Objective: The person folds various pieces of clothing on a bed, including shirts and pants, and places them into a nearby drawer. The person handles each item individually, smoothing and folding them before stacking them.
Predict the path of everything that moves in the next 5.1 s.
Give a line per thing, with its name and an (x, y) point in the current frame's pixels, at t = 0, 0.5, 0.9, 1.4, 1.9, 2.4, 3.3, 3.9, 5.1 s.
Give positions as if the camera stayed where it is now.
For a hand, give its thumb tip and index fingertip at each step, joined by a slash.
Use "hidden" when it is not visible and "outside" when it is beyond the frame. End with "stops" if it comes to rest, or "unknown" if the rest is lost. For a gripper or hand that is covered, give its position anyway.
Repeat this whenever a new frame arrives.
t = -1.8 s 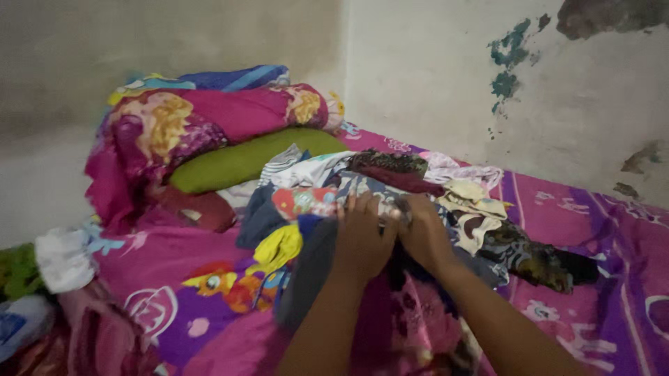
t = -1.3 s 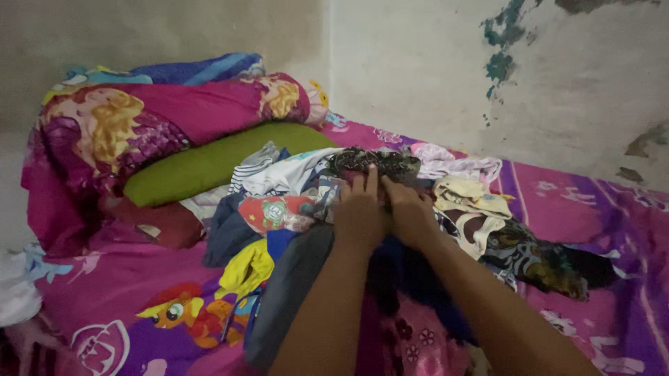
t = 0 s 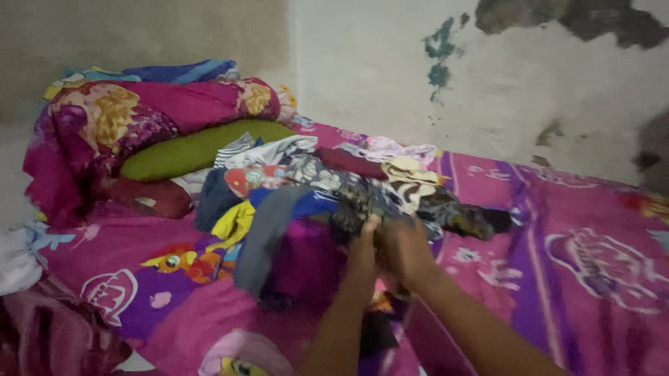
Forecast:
black and green batik garment: (366, 209) (495, 340) outside outside outside outside hidden hidden (619, 280)
maroon garment: (350, 163) (350, 163) (350, 163) (350, 163) (350, 163) (350, 163) (350, 163) (341, 166) (431, 300)
left hand: (374, 223)/(382, 230) (448, 317)/(463, 311) (527, 359)/(507, 360) outside (603, 374)/(575, 365) outside (376, 163)/(362, 149) (349, 191)/(343, 197) (433, 300)/(411, 291)
right hand: (381, 261)/(384, 243) (521, 316)/(523, 330) outside outside outside outside (381, 184)/(384, 181) (361, 191)/(354, 177) (463, 343)/(462, 324)

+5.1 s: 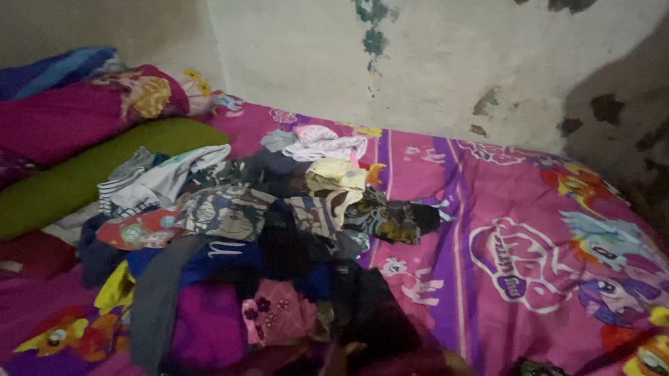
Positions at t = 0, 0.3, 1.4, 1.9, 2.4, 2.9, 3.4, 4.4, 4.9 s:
black and green batik garment: (538, 369) (538, 369) (538, 369) (538, 369) outside outside outside outside outside
maroon garment: (371, 324) (384, 333) (398, 344) outside outside outside outside outside outside
left hand: (374, 323)/(353, 308) (397, 347)/(383, 330) (381, 343)/(359, 330) outside/(481, 354) outside outside outside outside outside
right hand: (407, 358)/(406, 335) (415, 374)/(412, 351) (421, 333)/(438, 333) outside/(609, 370) outside outside outside outside outside

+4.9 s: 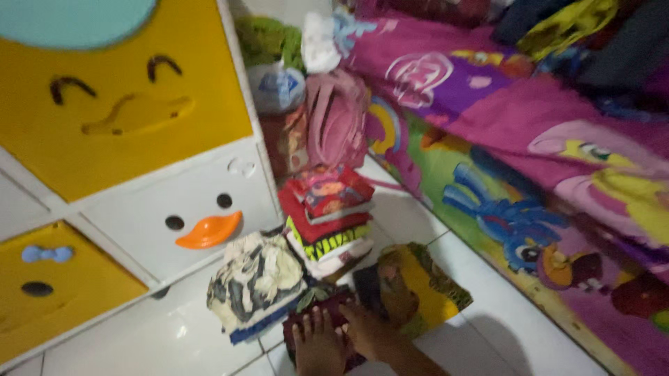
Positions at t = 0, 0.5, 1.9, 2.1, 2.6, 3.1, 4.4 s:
left hand: (340, 333)/(325, 307) (532, 155)/(516, 116) outside outside outside outside outside
right hand: (343, 332)/(340, 307) (586, 143)/(565, 126) outside outside outside outside outside

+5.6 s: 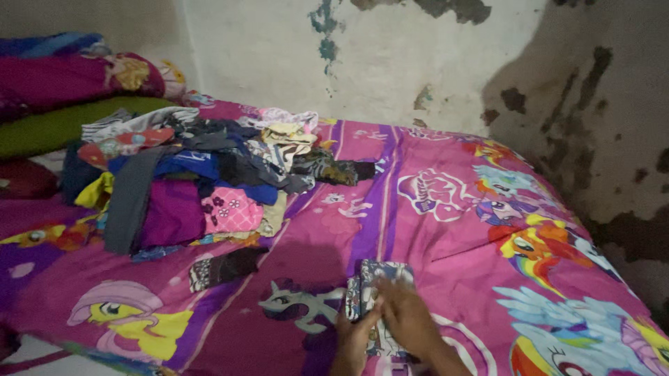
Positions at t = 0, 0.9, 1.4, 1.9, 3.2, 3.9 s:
gray and navy cartoon-print garment: (380, 298) (194, 352) outside outside hidden hidden
left hand: (379, 311)/(374, 298) (139, 358)/(150, 328) outside outside (139, 271)/(133, 258) (255, 186)/(238, 161)
right hand: (383, 301)/(379, 282) (207, 304)/(209, 314) outside outside (161, 261)/(162, 246) (256, 178)/(255, 162)

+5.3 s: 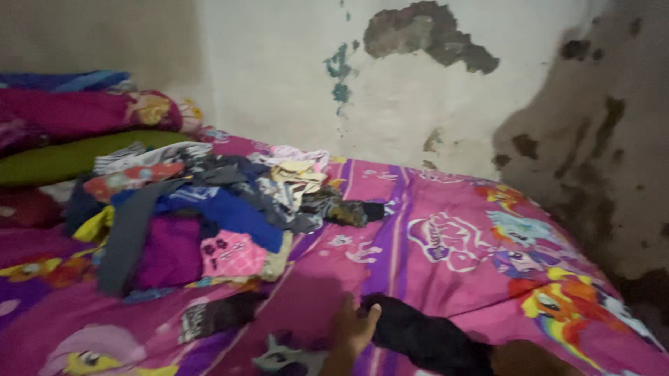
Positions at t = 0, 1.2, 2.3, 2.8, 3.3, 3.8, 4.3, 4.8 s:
black shorts: (423, 336) (425, 282) (426, 333) (417, 356) (422, 352) (417, 347) (379, 330) (228, 355)
left hand: (374, 311)/(353, 299) (409, 187)/(395, 204) (406, 339)/(403, 331) (394, 371)/(386, 352) (415, 367)/(401, 341) (406, 326)/(374, 314) (359, 312)/(331, 319) (170, 356)/(141, 360)
right hand: (421, 304)/(420, 301) (449, 194)/(445, 213) (455, 326)/(433, 325) outside/(447, 371) outside/(441, 367) (431, 342)/(463, 332) (398, 319)/(397, 319) (254, 333)/(256, 332)

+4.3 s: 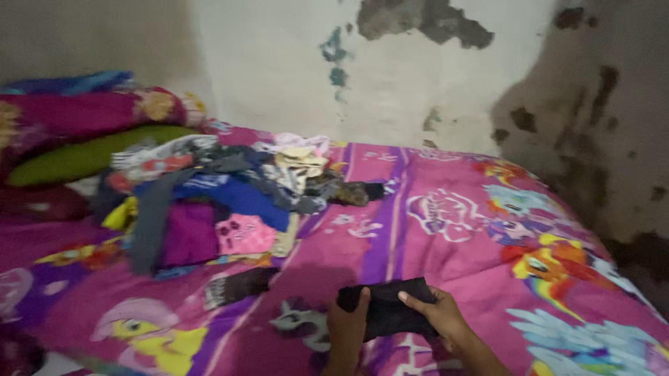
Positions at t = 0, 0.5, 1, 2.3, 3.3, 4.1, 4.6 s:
black shorts: (387, 307) (236, 336) outside outside hidden hidden hidden
blue shirt with white print: (217, 192) (217, 192) (217, 192) (217, 192) (217, 192) (246, 197) (261, 208)
left hand: (366, 290)/(341, 298) (192, 331)/(168, 335) outside outside (106, 318)/(73, 290) (233, 204)/(226, 191) (244, 215)/(243, 197)
right hand: (403, 295)/(403, 296) (266, 310)/(268, 310) outside outside (122, 296)/(127, 287) (261, 189)/(268, 185) (283, 205)/(285, 207)

